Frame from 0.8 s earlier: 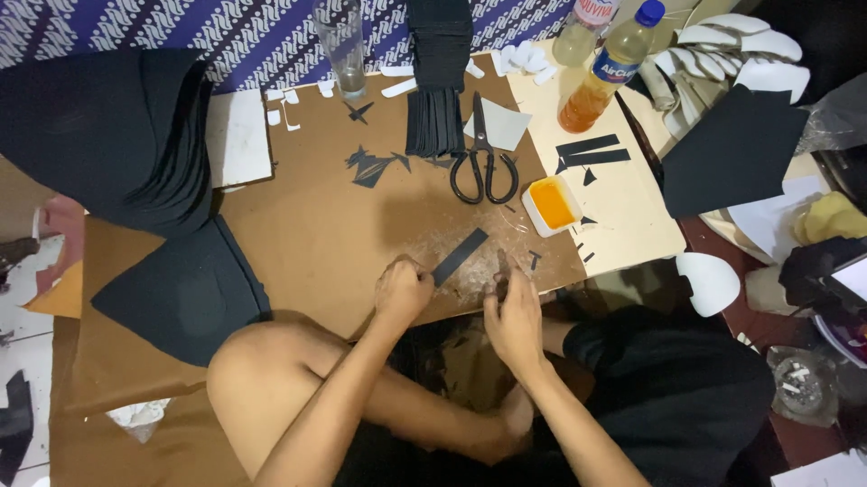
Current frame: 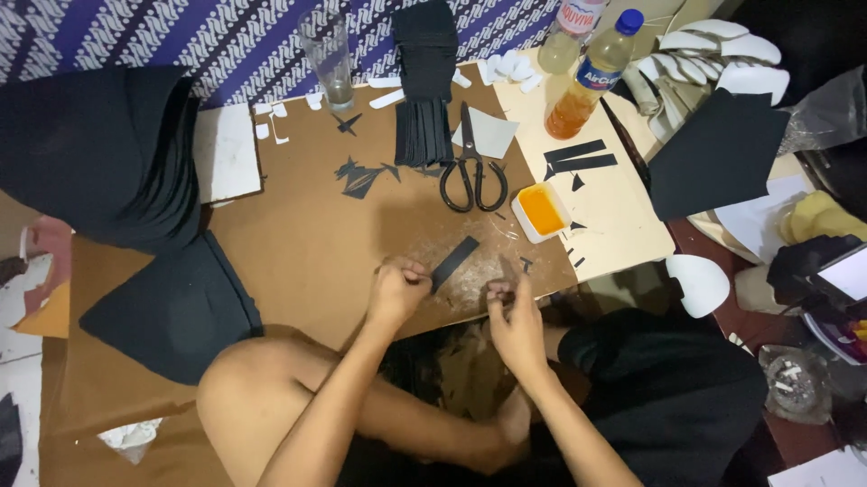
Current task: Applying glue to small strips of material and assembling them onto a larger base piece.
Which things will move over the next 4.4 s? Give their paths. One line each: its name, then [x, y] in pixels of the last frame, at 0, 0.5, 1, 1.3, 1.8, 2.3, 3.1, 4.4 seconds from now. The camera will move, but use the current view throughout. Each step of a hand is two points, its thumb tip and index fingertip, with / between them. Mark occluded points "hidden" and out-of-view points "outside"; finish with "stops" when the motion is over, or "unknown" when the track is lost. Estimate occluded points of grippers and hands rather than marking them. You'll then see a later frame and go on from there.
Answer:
small black rectangular strip: [454, 264] [495, 245] [508, 264] [512, 265] [618, 161] [593, 180] stops
left hand: [427, 280]/[422, 274] [463, 264]/[453, 245] [467, 281]/[456, 265] [469, 281]/[459, 265] [441, 260]/[444, 260] [437, 261]/[440, 263] [391, 154]/[388, 166] [448, 263]/[451, 250]
right hand: [491, 293]/[505, 265] [533, 259]/[521, 248] [552, 259]/[580, 233] [556, 254]/[578, 224] [656, 163]/[677, 155] [627, 173]/[645, 158] [573, 205]/[574, 173] [559, 230]/[562, 229]

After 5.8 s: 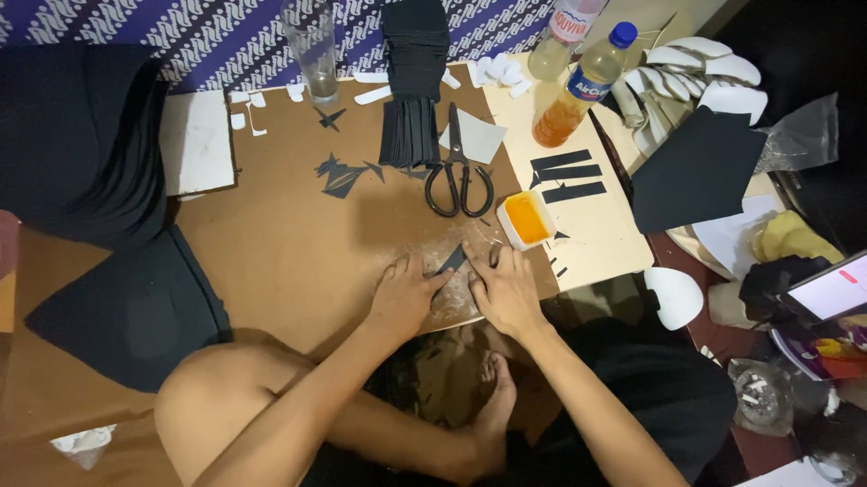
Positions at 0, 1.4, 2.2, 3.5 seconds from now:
left hand: [429, 294]/[449, 277] [398, 293]/[397, 293] [402, 306]/[394, 300] [397, 296]/[394, 290]
right hand: [473, 277]/[465, 256] [460, 300]/[460, 279] [446, 339]/[446, 316] [454, 308]/[450, 272]

